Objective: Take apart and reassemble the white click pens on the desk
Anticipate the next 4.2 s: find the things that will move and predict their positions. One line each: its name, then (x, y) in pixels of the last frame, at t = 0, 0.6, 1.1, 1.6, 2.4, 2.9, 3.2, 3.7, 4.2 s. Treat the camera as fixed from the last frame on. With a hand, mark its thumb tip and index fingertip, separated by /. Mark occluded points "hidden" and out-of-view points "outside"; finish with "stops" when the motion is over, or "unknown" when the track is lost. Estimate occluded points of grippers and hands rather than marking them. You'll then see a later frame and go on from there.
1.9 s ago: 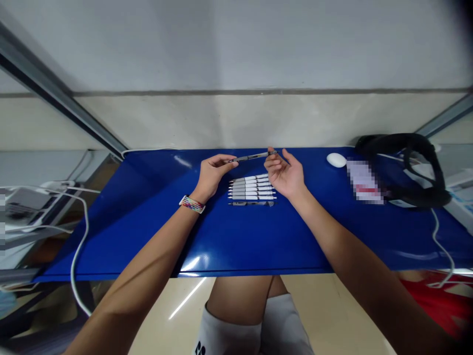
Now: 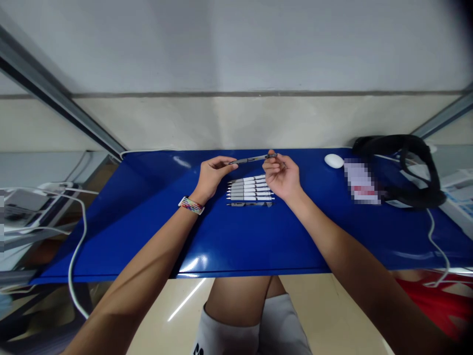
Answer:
dark gray click pen: (252, 159) (252, 159) (251, 168) (251, 174) stops
left hand: (239, 166)/(236, 161) (239, 166)/(235, 161) (241, 169)/(242, 168) (244, 176)/(246, 177) (240, 175)/(244, 178) (237, 171)/(242, 174) (234, 167)/(240, 170) (230, 162)/(234, 163) (230, 161)/(235, 164)
right hand: (274, 153)/(273, 153) (278, 151)/(272, 152) (264, 165)/(259, 165) (266, 169)/(263, 174) (268, 172)/(265, 175) (266, 169)/(263, 171) (244, 195)/(244, 197) (247, 208)/(246, 207) (246, 209)/(250, 209)

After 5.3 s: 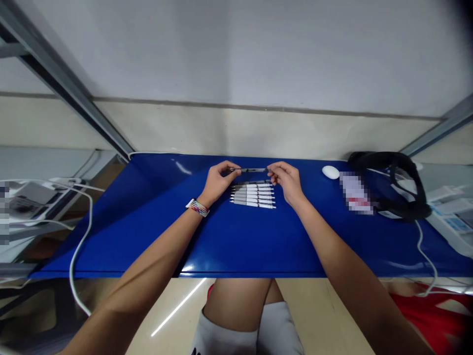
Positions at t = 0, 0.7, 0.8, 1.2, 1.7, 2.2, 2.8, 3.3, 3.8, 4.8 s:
left hand: (242, 171)/(241, 170) (235, 161)/(235, 180) (239, 165)/(239, 170) (243, 171)/(241, 167) (233, 162)/(233, 176) (232, 164)/(232, 162) (232, 161)/(231, 172) (231, 160)/(231, 171) (231, 160)/(232, 171) (240, 170)/(239, 159)
right hand: (270, 166)/(268, 169) (265, 169)/(267, 168) (266, 168)/(267, 167) (269, 166)/(269, 166) (268, 167)/(269, 166) (276, 165)/(277, 165) (279, 163)/(281, 165) (279, 162)/(282, 166) (279, 161)/(283, 166) (269, 165)/(271, 170)

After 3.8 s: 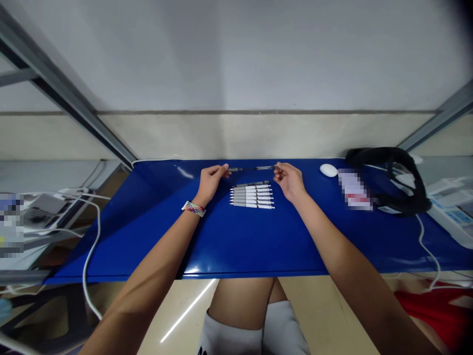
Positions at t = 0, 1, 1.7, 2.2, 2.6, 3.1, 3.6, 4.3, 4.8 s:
left hand: (229, 164)/(230, 175) (238, 173)/(237, 162) (240, 176)/(238, 173) (240, 176)/(238, 171) stops
right hand: (276, 163)/(279, 167) (265, 167)/(268, 172) (267, 166)/(271, 172) (267, 165)/(271, 171) (269, 163)/(270, 166) (273, 162)/(267, 162) (271, 160)/(269, 162) (271, 164)/(268, 162) (272, 166)/(272, 161)

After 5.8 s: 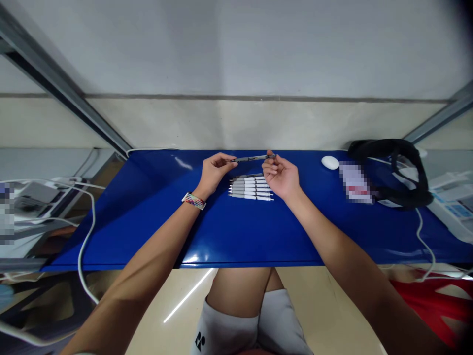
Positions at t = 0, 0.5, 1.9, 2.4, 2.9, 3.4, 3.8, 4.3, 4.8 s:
dark gray click pen: (252, 158) (252, 159) (254, 158) (253, 158) (253, 158) (253, 157) (253, 158) (252, 160) (251, 171)
left hand: (239, 164)/(235, 160) (239, 164)/(236, 159) (240, 164)/(237, 160) (239, 164)/(236, 160) (239, 164)/(236, 159) (239, 164)/(237, 160) (239, 165)/(236, 160) (238, 164)/(235, 160) (237, 173)/(240, 173)
right hand: (274, 155)/(272, 151) (275, 157)/(274, 153) (276, 153)/(274, 152) (277, 154)/(274, 151) (274, 154)/(273, 151) (274, 154)/(272, 152) (274, 154)/(273, 153) (266, 159)/(264, 157) (265, 169)/(262, 172)

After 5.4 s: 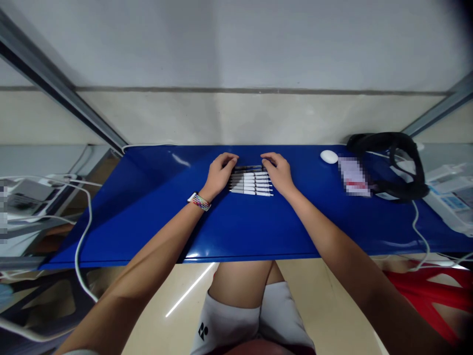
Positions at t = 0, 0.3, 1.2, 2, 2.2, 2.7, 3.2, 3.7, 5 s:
left hand: (237, 159)/(240, 160) (234, 156)/(242, 158) (234, 158)/(239, 163) (236, 161)/(242, 165) (236, 161)/(241, 165) (220, 160)/(225, 156) (210, 157)/(203, 149) (214, 157)/(201, 147) (213, 158)/(201, 149)
right hand: (265, 160)/(260, 157) (261, 162)/(256, 159) (265, 158)/(259, 160) (261, 163)/(255, 162) (260, 162)/(255, 162) (273, 160)/(266, 157) (277, 156)/(273, 150) (276, 156)/(279, 147) unknown

